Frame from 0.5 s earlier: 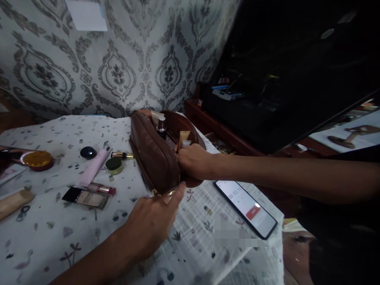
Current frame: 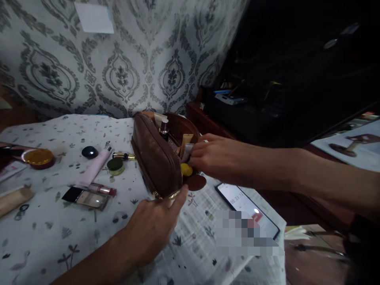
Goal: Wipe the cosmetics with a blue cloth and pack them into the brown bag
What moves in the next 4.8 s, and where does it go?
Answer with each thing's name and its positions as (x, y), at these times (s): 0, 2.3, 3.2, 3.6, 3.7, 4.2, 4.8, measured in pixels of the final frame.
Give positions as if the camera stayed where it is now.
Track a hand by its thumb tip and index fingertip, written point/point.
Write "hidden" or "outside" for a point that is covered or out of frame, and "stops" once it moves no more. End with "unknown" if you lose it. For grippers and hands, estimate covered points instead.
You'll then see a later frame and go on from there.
blue cloth: hidden hidden (116, 223) (96, 215) (96, 216) (98, 218) (37, 204)
pink lipstick in clear case: (102, 189) (102, 189) (101, 190) (100, 190) (101, 189) (113, 186) (111, 186)
left hand: (168, 211)/(186, 186) (169, 206)/(187, 184) (113, 198)/(117, 191) (82, 191)/(87, 191) (84, 191)/(88, 191) (86, 195)/(95, 189) (12, 194)/(22, 185)
right hand: (200, 167)/(200, 177) (158, 259)/(173, 273) (124, 208)/(116, 217) (113, 200)/(101, 193) (112, 199)/(102, 193) (118, 192)/(112, 186) (116, 195)/(110, 189)

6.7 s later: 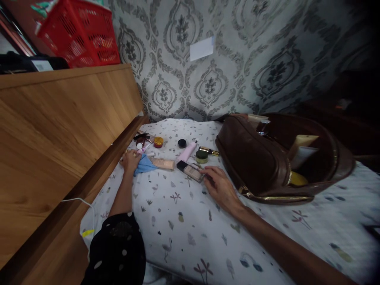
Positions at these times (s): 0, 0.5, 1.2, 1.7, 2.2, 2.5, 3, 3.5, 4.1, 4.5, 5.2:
blue cloth: (145, 165) (153, 167) (153, 167) (150, 175) (201, 186) (175, 183) (201, 184) (199, 171) (199, 178) (195, 164) (202, 189)
white and pink tube with pink cap: (143, 149) (150, 154) (196, 186) (198, 186) (211, 188) (200, 188) (202, 193) (208, 184) (217, 185) (211, 179) (218, 182)
pink lipstick in clear case: (199, 168) (199, 167) (205, 171) (210, 174) stops
left hand: (140, 153)/(138, 154) (153, 153)/(149, 155) (178, 162)/(174, 165) (158, 169)/(157, 171) (196, 189)/(198, 190) (177, 180)/(176, 181) (199, 185)/(194, 188) (195, 172)/(194, 176) (195, 179)/(200, 176) (192, 169)/(195, 162) (211, 185)/(211, 182)
right hand: (206, 178)/(199, 173) (206, 178)/(199, 174) (198, 181)/(197, 173) (207, 193)/(203, 183) (212, 193)/(207, 183) (210, 192)/(206, 184) (212, 196)/(210, 191) (220, 185)/(217, 182) (226, 178)/(226, 186) (226, 179)/(223, 181) (218, 191)/(208, 175)

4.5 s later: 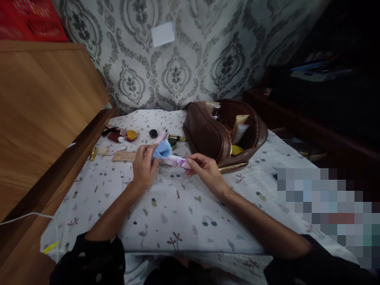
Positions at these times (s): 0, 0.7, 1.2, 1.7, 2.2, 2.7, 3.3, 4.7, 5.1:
blue cloth: (162, 150) (169, 172) (161, 173) (160, 176) (161, 175) (160, 174) (158, 175) (188, 190) (241, 172)
white and pink tube with pink cap: (176, 162) (181, 163) (182, 179) (181, 173) (184, 181) (180, 172) (183, 178) (234, 146) (269, 113)
left hand: (159, 156)/(161, 149) (175, 167)/(176, 164) (170, 169)/(176, 155) (175, 169)/(167, 169) (173, 167)/(171, 164) (171, 164)/(173, 159) (169, 165)/(172, 161) (207, 169)/(208, 174) (241, 175)/(239, 159)
right hand: (186, 159)/(186, 162) (180, 171)/(173, 159) (177, 177)/(174, 180) (177, 181)/(172, 168) (177, 173)/(179, 174) (175, 183)/(175, 168) (178, 174)/(175, 175) (238, 143)/(242, 118) (275, 111)/(279, 96)

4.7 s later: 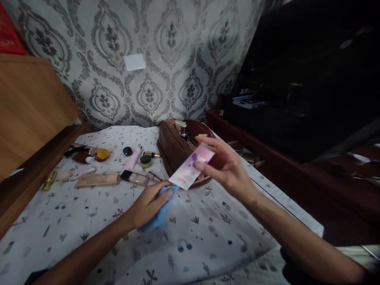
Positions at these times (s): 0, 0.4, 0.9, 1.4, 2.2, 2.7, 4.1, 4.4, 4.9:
blue cloth: (159, 214) (206, 184) (205, 189) (204, 189) (204, 191) (204, 191) (159, 186) (162, 184) (171, 176)
white and pink tube with pink cap: (192, 166) (219, 139) (214, 145) (210, 150) (210, 147) (212, 151) stops
brown leather cosmetics bag: (181, 149) (187, 149) (185, 149) (185, 149) (184, 149) (184, 150) (189, 150) (192, 148) (197, 146)
left hand: (174, 189)/(177, 193) (205, 190)/(204, 173) (201, 194)/(206, 174) (200, 194)/(206, 174) (198, 195)/(205, 174) (197, 196)/(206, 174) (181, 190)/(201, 173) (181, 190)/(200, 176) (190, 190)/(204, 178)
right hand: (194, 164)/(196, 142) (219, 136)/(220, 123) unknown

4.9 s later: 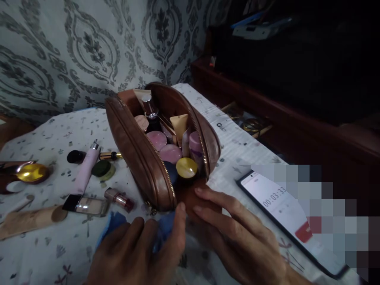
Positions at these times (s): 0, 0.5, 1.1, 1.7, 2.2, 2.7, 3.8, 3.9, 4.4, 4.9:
blue cloth: (116, 226) (127, 232) (113, 207) (114, 209) (110, 209) (66, 235) (67, 265) (76, 258) (66, 268) (66, 260)
gold and black cosmetic bottle: (110, 155) (110, 155) (110, 155) (102, 157) (101, 174) (100, 197) (102, 210) (107, 202) (97, 213) (92, 202)
brown leather cosmetics bag: (163, 145) (162, 150) (157, 152) stops
left hand: (159, 237)/(182, 206) (170, 234)/(186, 203) (106, 215)/(110, 205) (109, 215)/(111, 205) (107, 216)/(109, 207) (47, 211)/(65, 193) (54, 229)/(78, 224) (65, 228)/(84, 216) (51, 231)/(78, 227) (55, 232)/(74, 200)
right hand: (212, 221)/(193, 212) (204, 216)/(185, 210) (117, 249)/(94, 245) (108, 172)/(103, 161) (109, 171)/(101, 155) (104, 213)/(84, 200) (82, 246)/(91, 212) (76, 240)/(98, 201) (70, 235)/(92, 219) (77, 227)/(91, 202)

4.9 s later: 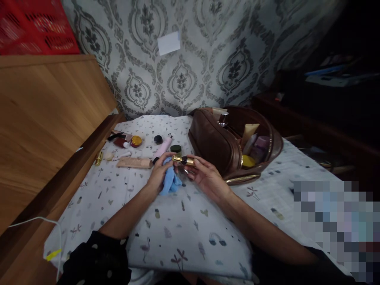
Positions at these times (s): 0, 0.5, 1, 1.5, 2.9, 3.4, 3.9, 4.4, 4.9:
blue cloth: (170, 180) (173, 182) (170, 179) (165, 178) (190, 190) (187, 192) (197, 196) (191, 198) (189, 197)
gold and black cosmetic bottle: (184, 160) (184, 163) (180, 163) (179, 162) (208, 166) (212, 173) (214, 181) (206, 188) (203, 194)
left hand: (177, 161)/(175, 155) (182, 164)/(181, 158) (175, 157)/(176, 157) (172, 158)/(173, 156) (196, 163)/(193, 168) (191, 167)/(191, 171) (204, 172)/(203, 174) (198, 174)/(197, 176) (196, 169)/(188, 182)
right hand: (194, 160)/(189, 157) (190, 159)/(185, 168) (184, 167)/(184, 163) (183, 168)/(185, 164) (213, 171)/(203, 154) (212, 176)/(212, 167) (203, 187)/(199, 172) (206, 183)/(205, 181) (193, 200)/(194, 189)

